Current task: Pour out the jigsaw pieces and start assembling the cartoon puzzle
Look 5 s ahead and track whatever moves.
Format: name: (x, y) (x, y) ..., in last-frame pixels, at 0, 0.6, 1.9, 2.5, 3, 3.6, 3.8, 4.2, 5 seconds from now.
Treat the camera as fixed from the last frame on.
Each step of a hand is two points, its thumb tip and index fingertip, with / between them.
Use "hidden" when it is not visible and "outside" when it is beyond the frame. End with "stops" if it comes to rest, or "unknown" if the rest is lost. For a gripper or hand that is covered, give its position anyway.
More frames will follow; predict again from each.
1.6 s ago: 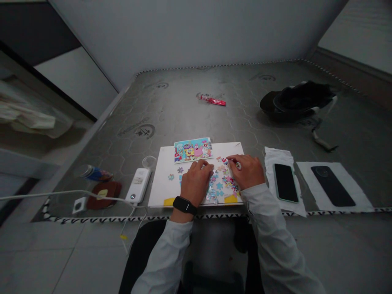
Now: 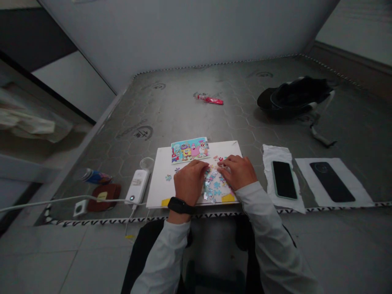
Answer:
loose colorful jigsaw pieces: (213, 180) (207, 181) (209, 179) (206, 179) (207, 179) (202, 180) stops
left hand: (206, 168)/(208, 167) (193, 166)/(193, 166) (183, 162)/(183, 161) (172, 161)/(172, 160) (160, 161)/(160, 160) (171, 175)/(170, 172) stops
right hand: (219, 167)/(218, 165) (217, 163)/(219, 165) (227, 166)/(228, 167) (228, 165)/(227, 166) (228, 166)/(227, 166) (211, 198)/(212, 191) (213, 204)/(211, 193) (217, 193)/(218, 185) (210, 180)/(210, 177)

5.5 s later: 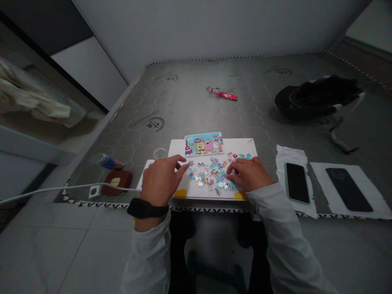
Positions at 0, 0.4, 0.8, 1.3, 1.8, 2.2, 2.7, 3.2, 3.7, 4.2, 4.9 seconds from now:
loose colorful jigsaw pieces: (216, 175) (216, 174) (213, 173) (211, 174) stops
left hand: (187, 165)/(184, 163) (188, 165)/(186, 163) (189, 166)/(186, 164) (189, 165)/(186, 163) (190, 165)/(186, 163) (187, 175)/(184, 177) (199, 180)/(187, 182) (198, 178)/(187, 183) (192, 175)/(179, 186) (180, 173)/(170, 185) (191, 169)/(180, 178)
right hand: (227, 175)/(229, 175) (229, 176)/(229, 177) (223, 184)/(223, 180) (218, 185)/(218, 182) (212, 183)/(210, 181) (216, 179)/(215, 179) (216, 178)/(215, 178) (212, 180)/(207, 177) (211, 181)/(203, 177) (215, 176)/(210, 172) (207, 177)/(203, 173)

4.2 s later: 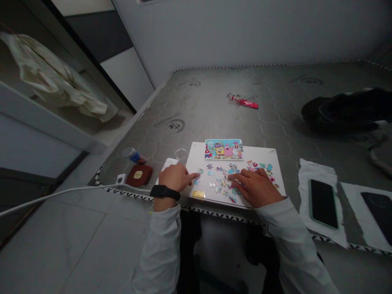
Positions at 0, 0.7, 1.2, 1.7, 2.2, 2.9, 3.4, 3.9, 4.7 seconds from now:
loose colorful jigsaw pieces: (228, 178) (228, 179) (244, 176) (250, 179) (245, 174) (242, 175) (231, 179) stops
left hand: (200, 174)/(189, 184) (210, 172)/(198, 179) (199, 179)/(185, 187) (201, 165)/(190, 175) (205, 170)/(193, 176) (208, 184)/(193, 182) (211, 182)/(197, 182) (217, 184)/(202, 182) (216, 181)/(201, 180)
right hand: (234, 182)/(229, 178) (226, 182)/(222, 178) (220, 181)/(218, 173) (213, 183)/(210, 174) (229, 189)/(217, 183) (231, 182)/(222, 170) (234, 179)/(226, 168) (240, 179)/(230, 170) (242, 184)/(230, 178)

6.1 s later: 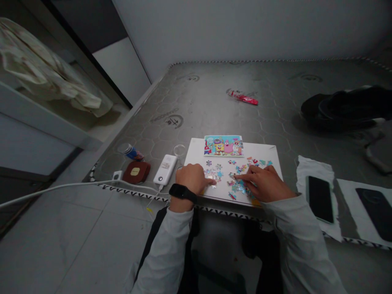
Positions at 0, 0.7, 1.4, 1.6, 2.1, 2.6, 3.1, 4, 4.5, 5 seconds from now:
left hand: (216, 183)/(201, 180) (228, 182)/(211, 180) (228, 193)/(212, 185) (225, 187)/(209, 183) (228, 187)/(212, 183) (232, 184)/(216, 182) (226, 179)/(211, 181) (221, 175)/(207, 177) (227, 178)/(212, 180) (225, 176)/(211, 179)
right hand: (246, 181)/(234, 177) (250, 180)/(237, 176) (247, 180)/(243, 178) (248, 180)/(244, 178) (250, 181)/(247, 181) (251, 182)/(248, 182) (240, 183)/(235, 178) (243, 190)/(232, 181) (247, 189)/(251, 185) (234, 193)/(240, 186)

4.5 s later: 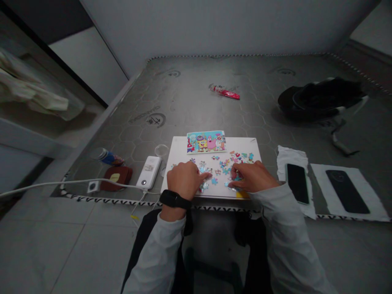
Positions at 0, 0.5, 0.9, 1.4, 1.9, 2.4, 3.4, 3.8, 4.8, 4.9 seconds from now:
loose colorful jigsaw pieces: (223, 171) (217, 173) (222, 172) (225, 172) (226, 172) (226, 172) (230, 173) (228, 173) (232, 173) (232, 173)
left hand: (210, 174)/(196, 178) (209, 173)/(195, 177) (210, 174)/(197, 179) (213, 175)/(199, 179) (218, 179)/(203, 180) (217, 178)/(202, 180) stops
right hand: (231, 183)/(235, 178) (218, 189)/(224, 181) (231, 186)/(236, 179) (238, 186)/(242, 179) (231, 176)/(239, 175) (235, 177)/(242, 175) (246, 178)/(255, 174) (239, 181)/(247, 177) (253, 189)/(259, 180) (254, 188)/(260, 180)

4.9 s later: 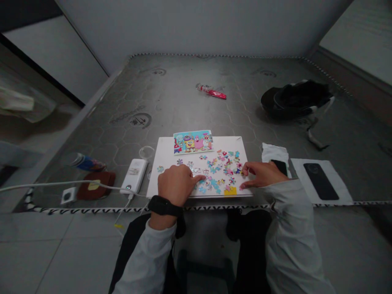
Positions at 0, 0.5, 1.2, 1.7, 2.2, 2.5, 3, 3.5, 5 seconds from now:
right hand: (241, 185)/(247, 177) (243, 177)/(255, 173) (232, 165)/(244, 167) (217, 171)/(229, 171) (217, 173)/(229, 172) (218, 175)/(223, 169) (217, 179)/(217, 170) (217, 181)/(217, 171) (216, 168)/(218, 172)

